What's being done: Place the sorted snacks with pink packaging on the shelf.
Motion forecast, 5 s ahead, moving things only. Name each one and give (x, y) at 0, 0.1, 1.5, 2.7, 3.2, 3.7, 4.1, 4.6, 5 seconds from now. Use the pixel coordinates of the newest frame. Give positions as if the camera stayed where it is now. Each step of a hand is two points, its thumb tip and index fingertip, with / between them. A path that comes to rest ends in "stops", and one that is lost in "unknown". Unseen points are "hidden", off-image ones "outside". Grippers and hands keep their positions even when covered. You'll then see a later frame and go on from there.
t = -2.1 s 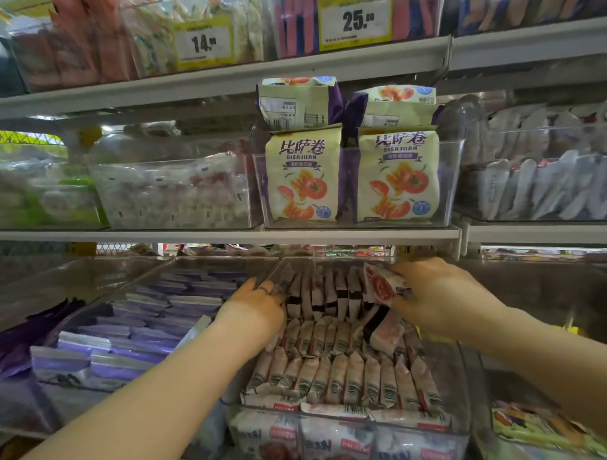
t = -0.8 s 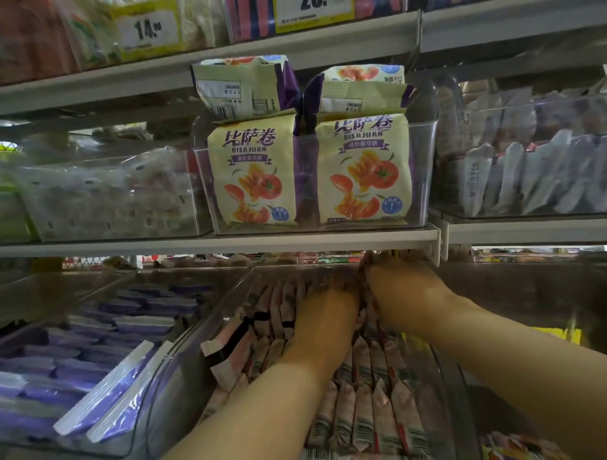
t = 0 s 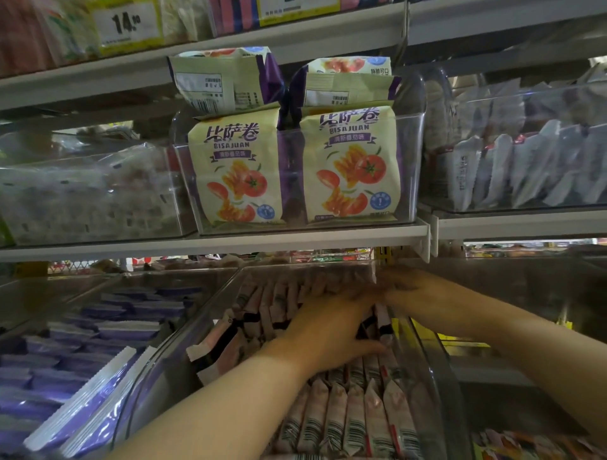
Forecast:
left hand: (385, 339)/(389, 282) (380, 326)/(386, 279) outside unknown
right hand: (380, 294)/(352, 281) (382, 293)/(359, 287) outside unknown

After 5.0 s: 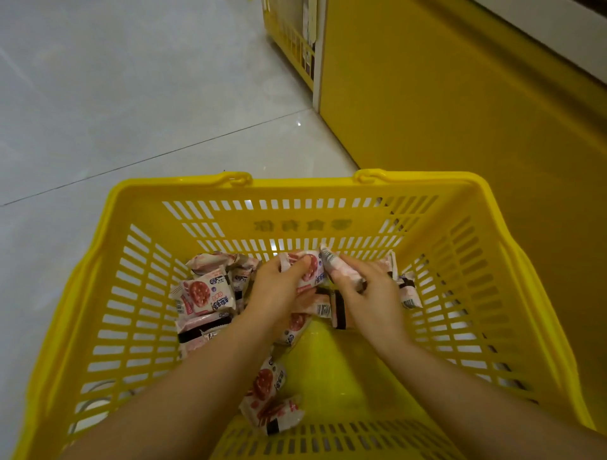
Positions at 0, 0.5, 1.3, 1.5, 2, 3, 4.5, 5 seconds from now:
pink snack packet bunch: (381, 269) (381, 269) (370, 290) (374, 307) (368, 275) (351, 291) (349, 309) (351, 333)
pink snack packet bunch: (303, 268) (309, 282) (311, 337) (307, 343) (312, 341) (304, 299) (312, 300) (309, 306)
left hand: (307, 257)/(311, 256) (299, 280)/(315, 256) (306, 341)/(315, 319) (305, 348)/(308, 330) (312, 347)/(317, 318) (308, 308)/(295, 292) (325, 310)/(304, 287) (322, 317)/(294, 285)
right hand: (332, 267)/(336, 251) (310, 299)/(322, 260) (372, 298)/(385, 284) (383, 311)/(386, 297) (364, 286)/(370, 272) (351, 302)/(354, 254) (339, 324)/(353, 282) (348, 334)/(353, 320)

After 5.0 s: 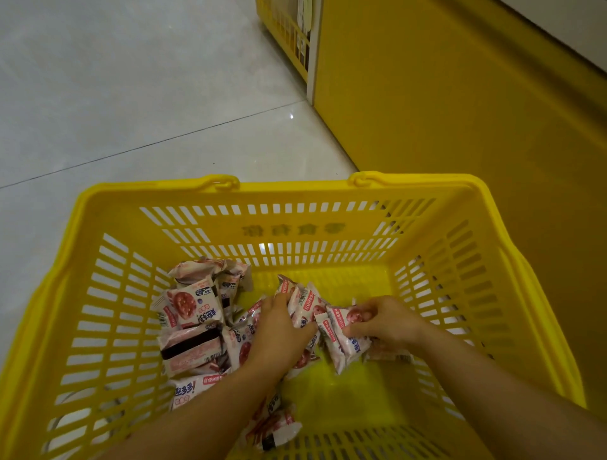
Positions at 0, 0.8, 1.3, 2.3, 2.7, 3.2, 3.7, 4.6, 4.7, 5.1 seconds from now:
pink snack packet bunch: (345, 334) (332, 326) (351, 292) hidden hidden hidden hidden hidden hidden hidden
pink snack packet bunch: (302, 305) (295, 305) (317, 305) (547, 172) hidden hidden hidden hidden hidden hidden
left hand: (315, 317)/(286, 284) (310, 311)/(279, 288) (318, 319)/(316, 267) outside/(532, 110) unknown
right hand: (342, 335)/(347, 320) (310, 322)/(327, 308) (339, 299)/(354, 251) unknown

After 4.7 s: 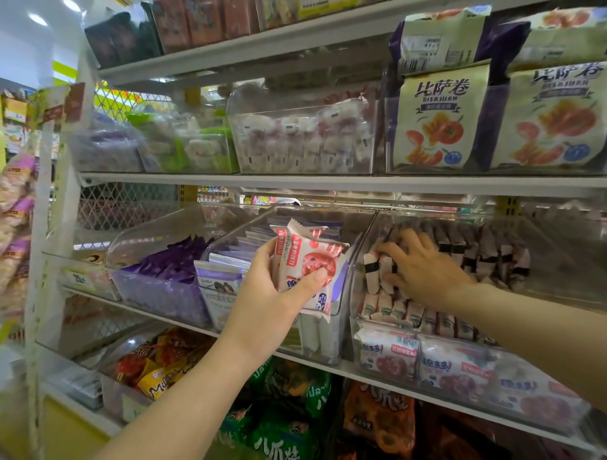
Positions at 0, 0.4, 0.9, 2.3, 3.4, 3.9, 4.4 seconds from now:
pink snack packet bunch: (311, 267) (328, 259) (432, 252) (438, 269) hidden hidden hidden
left hand: (326, 275)/(304, 241) (349, 265)/(322, 229) (442, 235)/(469, 282) (428, 280)/(430, 242) outside outside outside
right hand: (379, 272)/(376, 239) (374, 271)/(379, 236) (445, 261)/(449, 205) (444, 285)/(432, 262) outside outside outside

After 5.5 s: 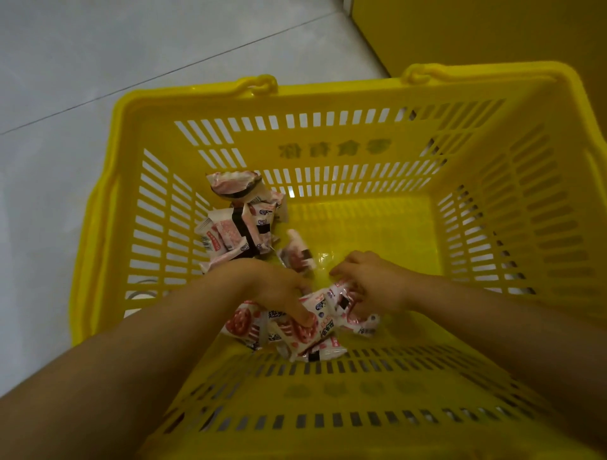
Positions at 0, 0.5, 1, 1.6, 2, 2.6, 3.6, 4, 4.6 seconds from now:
pink snack packet bunch: (353, 308) (356, 267) (309, 276) (378, 233) (396, 216) hidden hidden hidden hidden
pink snack packet bunch: (305, 321) (312, 264) (279, 201) (336, 235) (342, 228) hidden hidden hidden hidden
left hand: (317, 319)/(311, 296) (314, 281)/(322, 252) (285, 216)/(283, 181) (347, 244)/(329, 196) (354, 235)/(312, 190) unknown
right hand: (348, 316)/(328, 268) (357, 285)/(356, 263) (307, 295)/(308, 263) (366, 244)/(378, 194) (387, 228)/(405, 179) unknown

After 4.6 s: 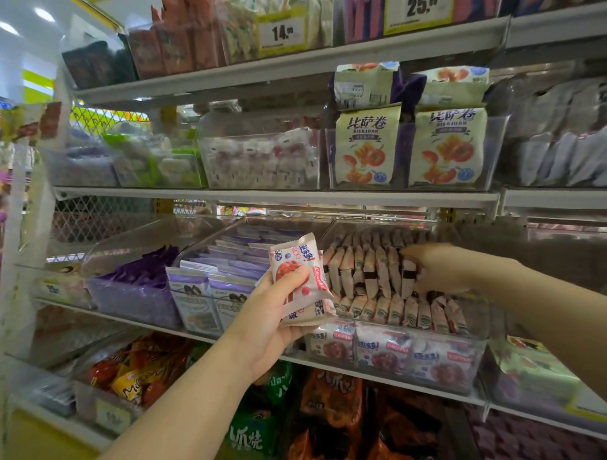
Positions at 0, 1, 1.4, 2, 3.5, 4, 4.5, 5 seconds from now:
pink snack packet bunch: (410, 273) (444, 271) (444, 271) (444, 271) hidden hidden hidden hidden
pink snack packet bunch: (301, 280) (353, 269) (345, 279) (352, 282) (337, 288) (336, 287) (336, 286) (323, 310)
left hand: (311, 273)/(313, 261) (350, 253)/(314, 235) (328, 291)/(345, 244) (318, 282)/(331, 258) (335, 296)/(346, 275) (336, 295)/(346, 274) (337, 298)/(345, 271) (194, 391)/(205, 376)
right hand: (417, 280)/(399, 243) (342, 297)/(347, 241) (332, 294)/(338, 258) (343, 292)/(338, 263) (448, 296)/(435, 270) (448, 290)/(424, 262) (435, 282)/(434, 265) (225, 419)/(220, 413)

